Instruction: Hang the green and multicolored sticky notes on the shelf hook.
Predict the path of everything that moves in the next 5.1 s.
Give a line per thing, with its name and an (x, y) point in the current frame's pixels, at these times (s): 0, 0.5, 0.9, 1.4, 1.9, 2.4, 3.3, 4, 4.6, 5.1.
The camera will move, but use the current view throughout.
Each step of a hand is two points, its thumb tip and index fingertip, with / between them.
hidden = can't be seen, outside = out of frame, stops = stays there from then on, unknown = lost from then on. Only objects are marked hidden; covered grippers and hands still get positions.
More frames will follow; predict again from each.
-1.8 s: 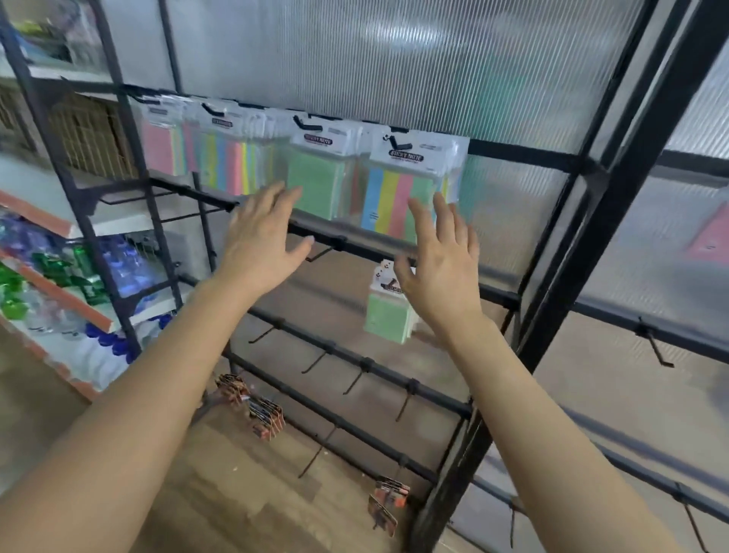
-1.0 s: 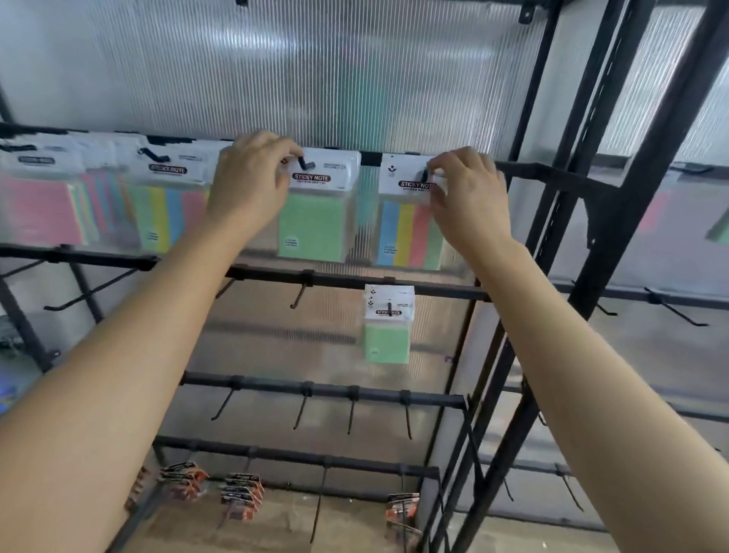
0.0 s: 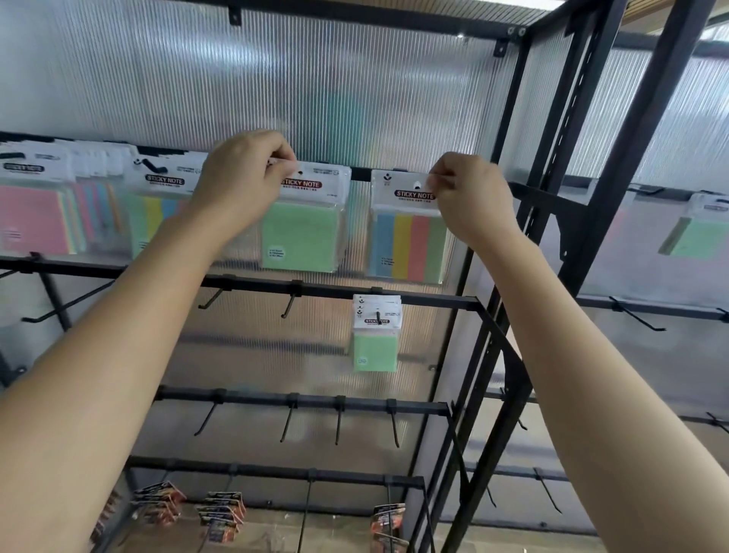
green sticky note pack: (304, 219) (365, 277) (472, 347) (659, 372) outside (723, 295) (705, 237) (677, 228) stops
multicolored striped sticky note pack: (408, 228) (452, 278) (556, 369) outside outside outside outside outside outside outside
left hand: (294, 153)/(291, 155) (367, 221)/(364, 224) (478, 294)/(475, 303) (676, 325)/(682, 333) outside outside outside (716, 197)/(704, 184) outside outside
right hand: (443, 181)/(429, 184) (487, 231)/(474, 232) (600, 334)/(586, 332) outside outside outside outside outside outside outside

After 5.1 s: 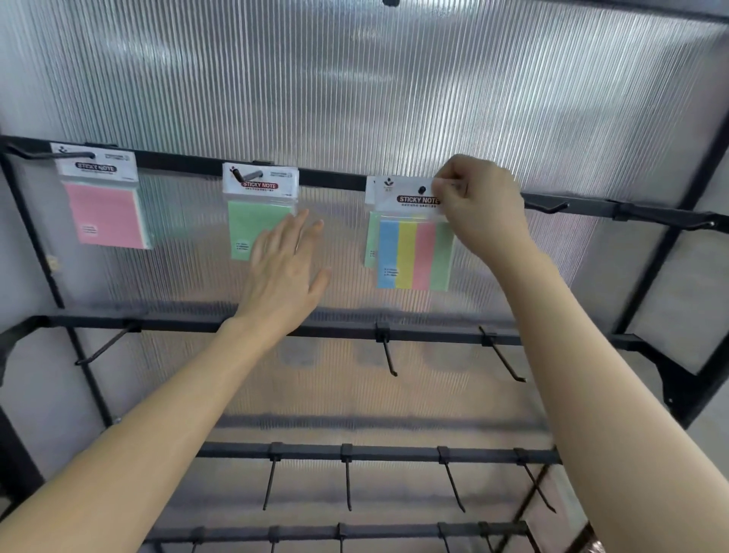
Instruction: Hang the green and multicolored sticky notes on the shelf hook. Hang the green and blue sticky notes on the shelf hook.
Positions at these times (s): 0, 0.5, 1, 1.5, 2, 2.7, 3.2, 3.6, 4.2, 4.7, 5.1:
multicolored striped sticky note pack: (412, 234) (397, 230) (403, 225) stops
left hand: (325, 263)/(314, 214) (318, 262)/(307, 215) (306, 275)/(294, 231) (245, 335)/(234, 289) outside outside outside outside outside outside outside
right hand: (439, 180)/(432, 189) (426, 186)/(421, 193) (418, 218)/(439, 179) (322, 344)/(317, 299) (59, 429)/(53, 366) outside outside outside outside outside outside

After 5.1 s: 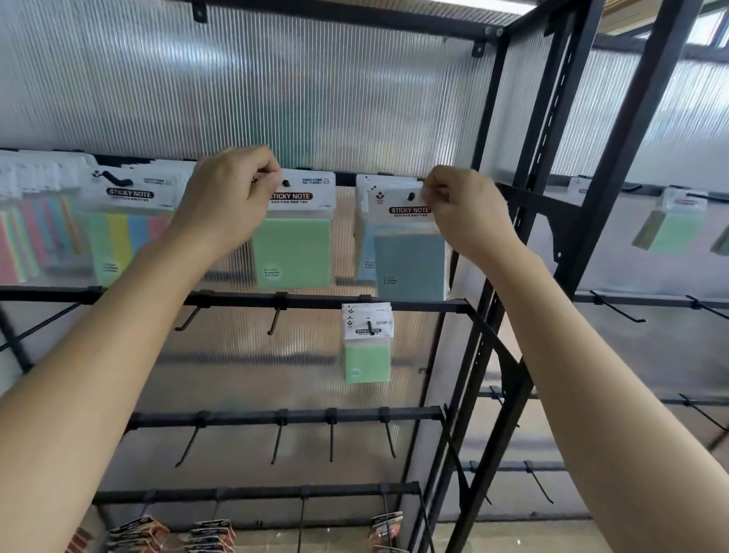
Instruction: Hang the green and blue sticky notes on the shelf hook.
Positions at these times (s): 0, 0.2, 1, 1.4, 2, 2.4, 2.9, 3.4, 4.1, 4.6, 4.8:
green sticky note pack: (294, 229) (299, 230) (484, 337) (644, 365) outside outside outside (712, 233) (685, 222) stops
blue sticky note pack: (408, 244) (413, 235) (570, 358) (721, 374) outside outside outside outside outside outside outside
left hand: (277, 167)/(279, 176) (283, 167)/(283, 176) (482, 287)/(477, 299) (652, 318)/(635, 328) outside outside outside (721, 195)/(721, 201) (683, 204)/(679, 185) (713, 262)/(717, 226) outside
right hand: (431, 191)/(422, 199) (450, 182)/(439, 191) (617, 326)/(601, 324) outside outside outside outside outside outside outside outside

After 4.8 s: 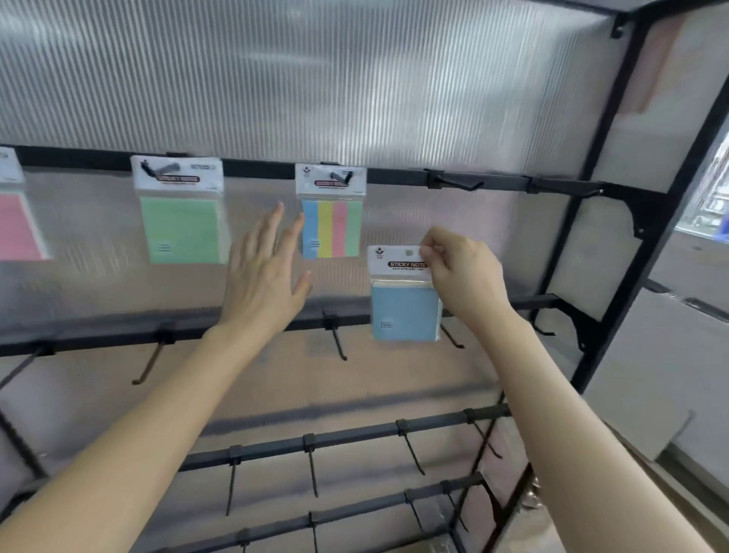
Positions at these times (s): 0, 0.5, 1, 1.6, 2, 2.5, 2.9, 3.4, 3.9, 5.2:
blue sticky note pack: (404, 293) (476, 229) (469, 229) (428, 219) stops
left hand: (307, 269)/(296, 210) (365, 268)/(352, 214) (365, 266)/(349, 215) (348, 266)/(330, 214) (351, 266)/(333, 213) (323, 333)/(300, 276) (155, 449)/(112, 383) outside unknown
right hand: (430, 244)/(426, 252) (505, 178)/(496, 185) (491, 177)/(487, 188) (453, 176)/(448, 179) (466, 184)/(482, 165) (386, 309)/(392, 259) (215, 429)/(214, 354) outside unknown

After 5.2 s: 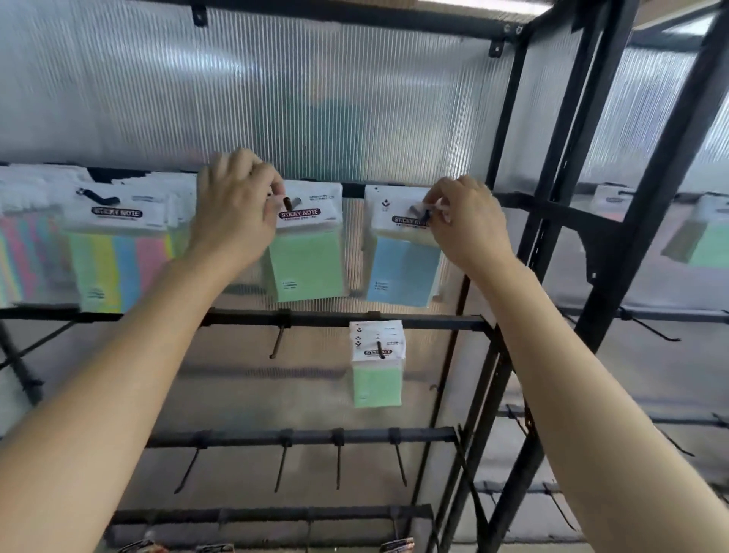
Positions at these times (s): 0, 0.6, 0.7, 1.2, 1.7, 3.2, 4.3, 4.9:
green sticky note pack: (306, 242) (296, 247) (293, 249) (322, 277) (448, 361) outside outside (720, 234)
blue sticky note pack: (403, 247) (416, 258) (418, 260) (436, 277) (552, 373) outside outside outside
left hand: (271, 195)/(270, 187) (273, 195)/(269, 201) (271, 195)/(269, 203) (303, 209)/(298, 224) (450, 307)/(436, 317) outside outside outside/(728, 205)
right hand: (432, 204)/(429, 199) (443, 211)/(429, 215) (444, 211)/(428, 213) (469, 220)/(457, 224) (595, 320)/(587, 323) outside outside outside

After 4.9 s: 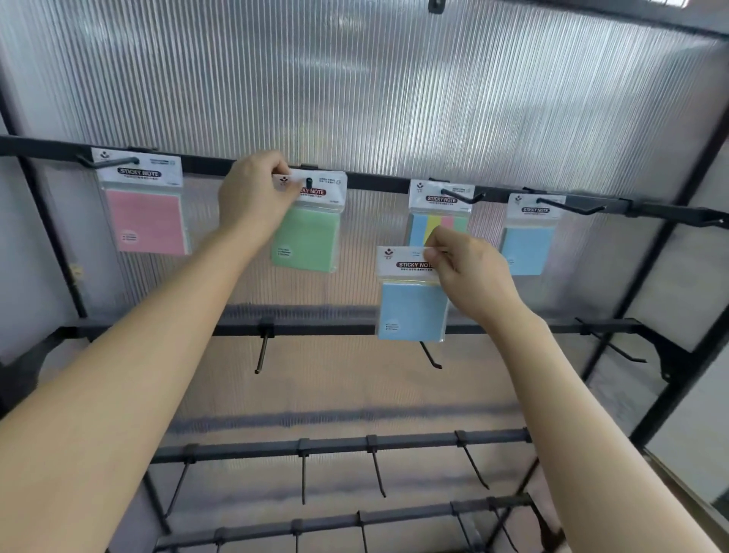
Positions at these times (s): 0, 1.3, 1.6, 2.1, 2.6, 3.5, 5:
blue sticky note pack: (411, 294) (575, 247) (569, 251) (523, 235) (528, 236) (528, 236) hidden
left hand: (298, 176)/(290, 180) (466, 275)/(464, 223) (463, 276)/(457, 226) (456, 280)/(449, 235) (457, 303)/(450, 256) outside/(138, 486) outside
right hand: (430, 244)/(430, 253) (619, 202)/(608, 206) (603, 208)/(601, 218) (546, 196)/(561, 203) (542, 277)/(563, 235) (238, 536)/(242, 455) outside

